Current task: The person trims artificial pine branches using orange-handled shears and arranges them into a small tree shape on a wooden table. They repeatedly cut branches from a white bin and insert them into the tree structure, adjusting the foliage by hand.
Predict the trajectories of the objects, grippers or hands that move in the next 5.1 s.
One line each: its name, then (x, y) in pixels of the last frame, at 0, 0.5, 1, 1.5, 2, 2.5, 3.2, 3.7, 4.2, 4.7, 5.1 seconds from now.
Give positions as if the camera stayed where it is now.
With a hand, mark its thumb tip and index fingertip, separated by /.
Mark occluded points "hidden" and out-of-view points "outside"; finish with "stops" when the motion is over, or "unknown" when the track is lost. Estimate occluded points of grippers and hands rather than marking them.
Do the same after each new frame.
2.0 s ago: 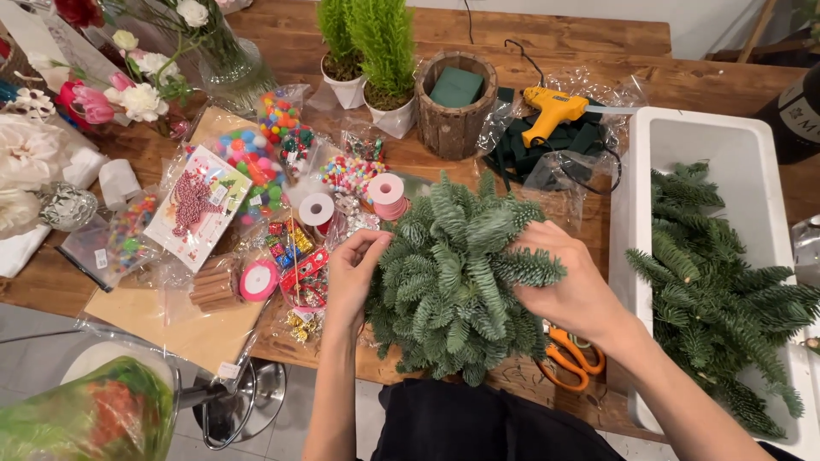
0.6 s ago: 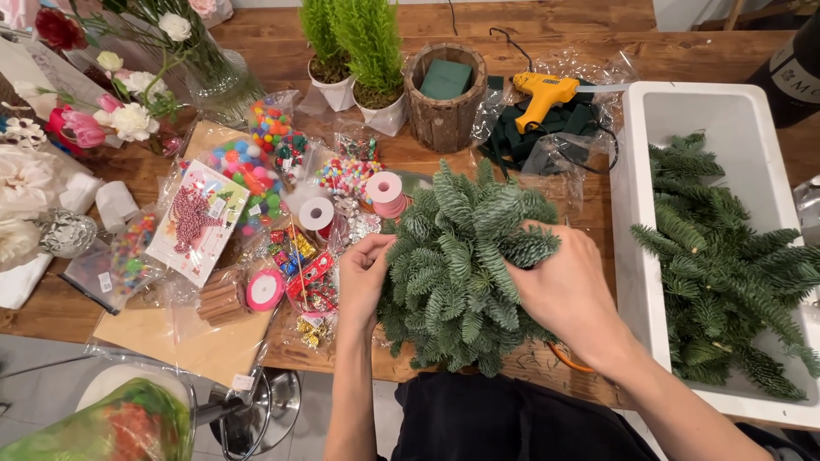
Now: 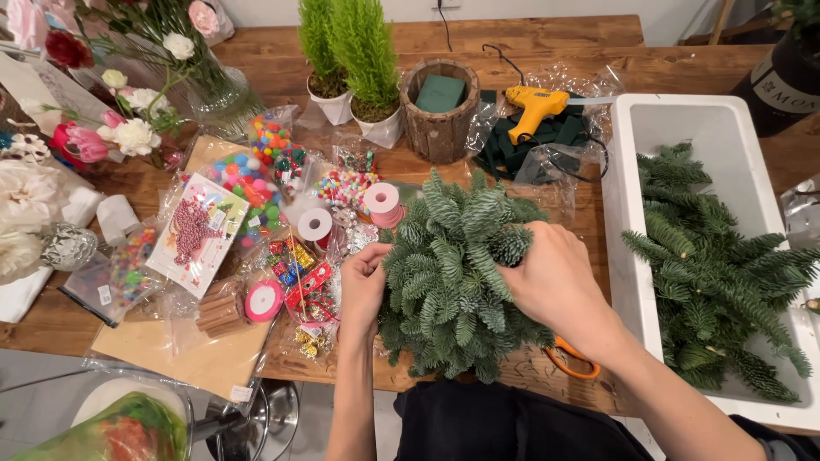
small fir tree arrangement: (459, 279) (459, 279) (459, 279) (459, 279) (459, 279) (459, 279) (459, 279) (461, 262) (471, 262) (469, 261) (469, 250)
left hand: (395, 252)/(400, 249) (358, 244)/(363, 234) (475, 277)/(479, 267) (486, 276)/(491, 269) (648, 280)/(640, 270) (553, 240)/(562, 251) (465, 223)/(476, 219) (328, 221)/(338, 236) (384, 238)/(400, 244) (404, 226)/(405, 230) (377, 244)/(386, 249)
right hand: (497, 261)/(533, 275) (569, 258)/(549, 228) (582, 238)/(557, 217) (582, 242)/(548, 219) (618, 256)/(584, 240) (623, 256)/(583, 230) (598, 334)/(569, 332) (508, 344)/(506, 322) (513, 337)/(509, 317) (525, 319)/(514, 304) (522, 305)/(505, 297)

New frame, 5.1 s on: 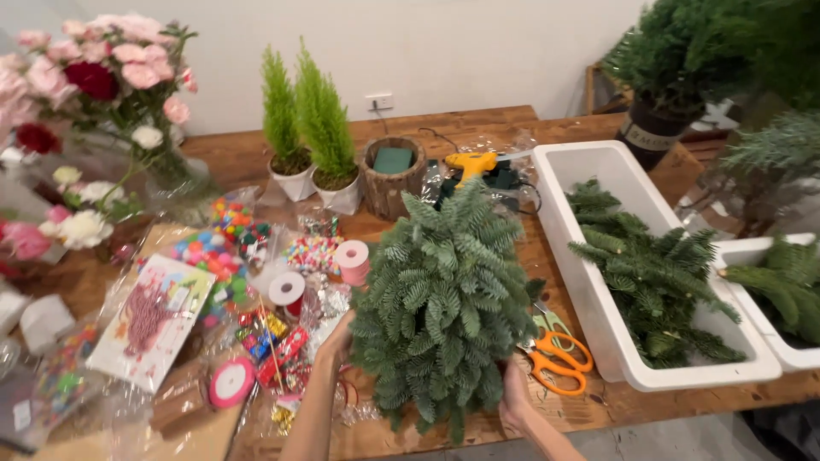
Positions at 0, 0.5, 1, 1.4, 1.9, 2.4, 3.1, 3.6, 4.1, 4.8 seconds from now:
small fir tree arrangement: (442, 305) (413, 306) (420, 323) (420, 326) (425, 327) (430, 347) (433, 333) (423, 313) (430, 307) (435, 335)
left hand: (348, 317)/(356, 324) (337, 367)/(351, 354) (346, 381)/(347, 365) (350, 388)/(355, 370) (365, 397)/(366, 374) (363, 399)/(355, 381) (370, 411)/(371, 387) (364, 408)/(364, 385) (365, 355)/(360, 342) (319, 331)/(312, 324)
right hand: (504, 348)/(486, 345) (491, 313)/(469, 316) (525, 383)/(493, 379) (520, 375)/(514, 351) (525, 363)/(495, 384) (529, 418)/(495, 407) (474, 418)/(465, 385) (459, 366)/(459, 352) (473, 390)/(471, 388) (517, 408)/(485, 391)

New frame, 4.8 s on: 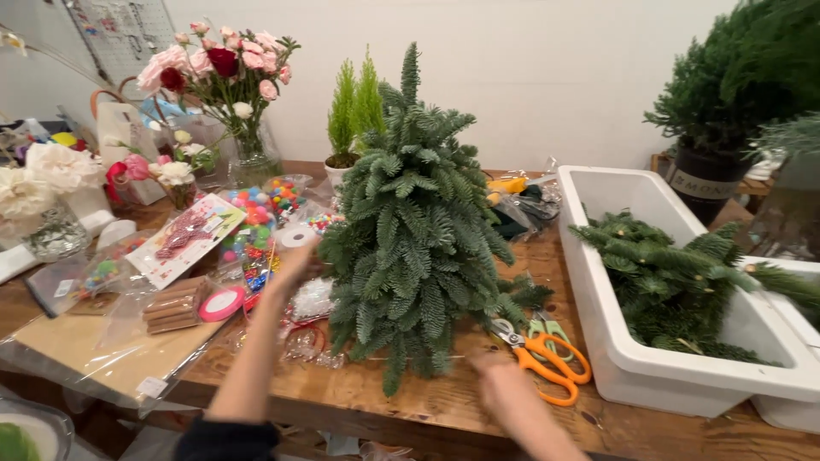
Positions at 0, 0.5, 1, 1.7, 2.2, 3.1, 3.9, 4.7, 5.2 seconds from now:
orange-handled shears: (545, 362) (540, 351) (570, 375) outside outside outside outside outside outside
slender fir branch: (666, 256) (666, 256) (695, 269) (715, 167) (709, 122) (659, 237) hidden hidden hidden
bushy fir branch: hidden hidden hidden (701, 286) (701, 286) (726, 281) (705, 152) (703, 168) (686, 118)
left hand: (318, 236)/(316, 240) (525, 253)/(539, 250) (667, 311)/(681, 248) (666, 175)/(685, 153) (684, 143)/(683, 124) (700, 358)/(706, 271) (684, 162)/(694, 133) (718, 166)/(664, 164) (692, 92)/(666, 102)
right hand: (497, 381)/(466, 359) (557, 371)/(548, 347) (565, 384)/(572, 346) outside outside (812, 307)/(818, 289) outside (803, 315)/(792, 307) (811, 320)/(810, 307)

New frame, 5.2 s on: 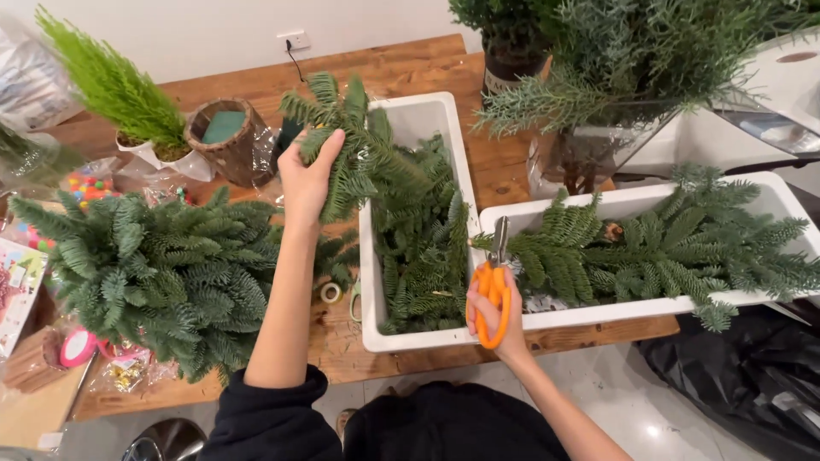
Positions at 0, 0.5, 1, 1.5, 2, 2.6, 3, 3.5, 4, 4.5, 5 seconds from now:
bushy fir branch: (352, 143) (384, 157) stops
small forked fir sprig: hidden hidden hidden (416, 297) (438, 300) (411, 233) (413, 232) (413, 232) (413, 232) hidden hidden
left hand: (337, 130)/(329, 131) (416, 206)/(417, 191) (429, 292)/(455, 259) (408, 214)/(414, 175) (426, 326)/(459, 292) (428, 232)/(421, 228) (437, 301)/(445, 298) (418, 320)/(437, 291) (412, 253)/(428, 238) (412, 230)/(407, 213) (407, 226)/(417, 223)

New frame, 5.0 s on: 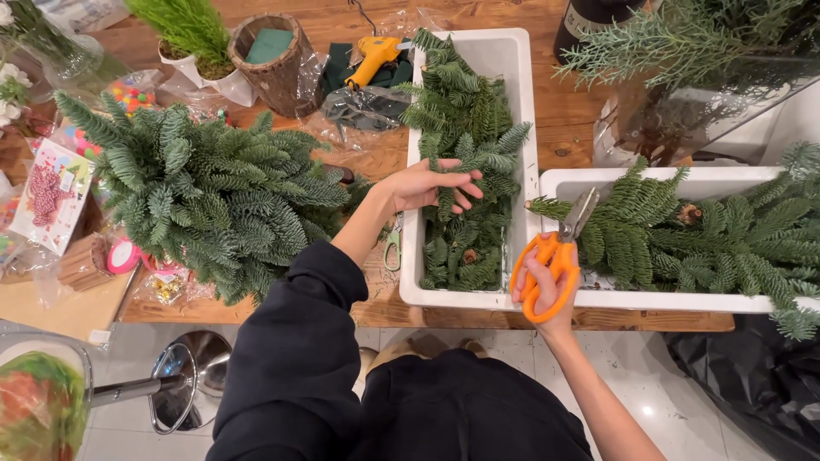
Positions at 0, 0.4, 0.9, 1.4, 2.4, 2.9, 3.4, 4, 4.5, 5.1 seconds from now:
orange-handled shears: (550, 268) (549, 266) (548, 269) (593, 295) outside outside outside outside (689, 209) (722, 221)
large green fir branch: (641, 233) (641, 233) (641, 233) (641, 233) (741, 210) (715, 154) (738, 135) (728, 126) (735, 113) (728, 102)
left hand: (469, 179)/(479, 176) (463, 186)/(480, 169) (479, 205)/(479, 169) (602, 196)/(606, 191) (708, 224)/(760, 187) (622, 195)/(686, 153) (671, 186)/(713, 130) (635, 177)/(702, 132) (658, 182)/(705, 124) (634, 180)/(699, 136)
right hand: (533, 258)/(540, 239) (533, 258)/(543, 237) (529, 261)/(538, 241) (579, 275)/(589, 262) outside outside outside outside (695, 202)/(714, 189) (713, 199)/(735, 193)

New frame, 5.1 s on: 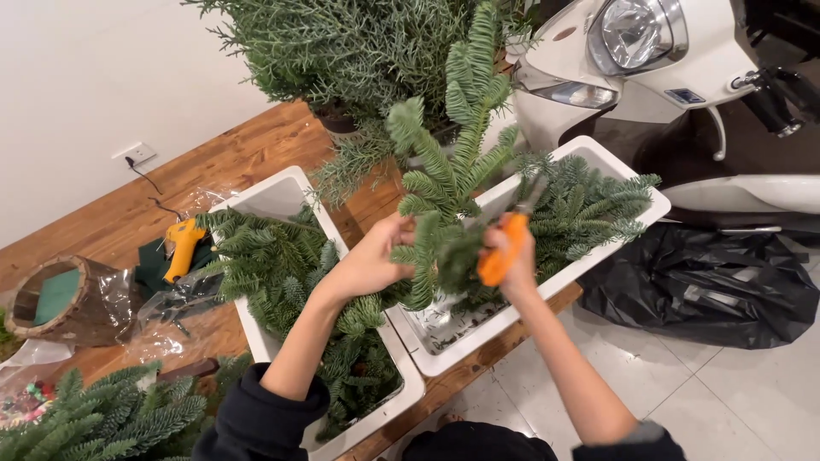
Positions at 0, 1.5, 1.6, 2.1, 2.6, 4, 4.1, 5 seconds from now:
orange-handled shears: (506, 243) (529, 282) (501, 332) (452, 373) (446, 366) (394, 418) (394, 415) (389, 412)
large green fir branch: (442, 173) (466, 272) (453, 280) (471, 287) (466, 289) (443, 309) stops
light green fir sprig: hidden (389, 237) (375, 253) (359, 284) (362, 293) (289, 342) (288, 345) (293, 337)
left hand: (409, 271)/(429, 216) (416, 273)/(409, 280) (411, 271)/(373, 295) (384, 296)/(381, 308) (386, 300)/(382, 315) (310, 343)/(311, 362) (310, 347)/(309, 367) (316, 341)/(313, 356)
right hand: (489, 232)/(500, 219) (516, 242)/(484, 245) (488, 294)/(455, 316) (431, 325)/(414, 373) (424, 312)/(410, 367) (342, 445)/(385, 409) (346, 441)/(389, 410) (343, 419)/(381, 420)

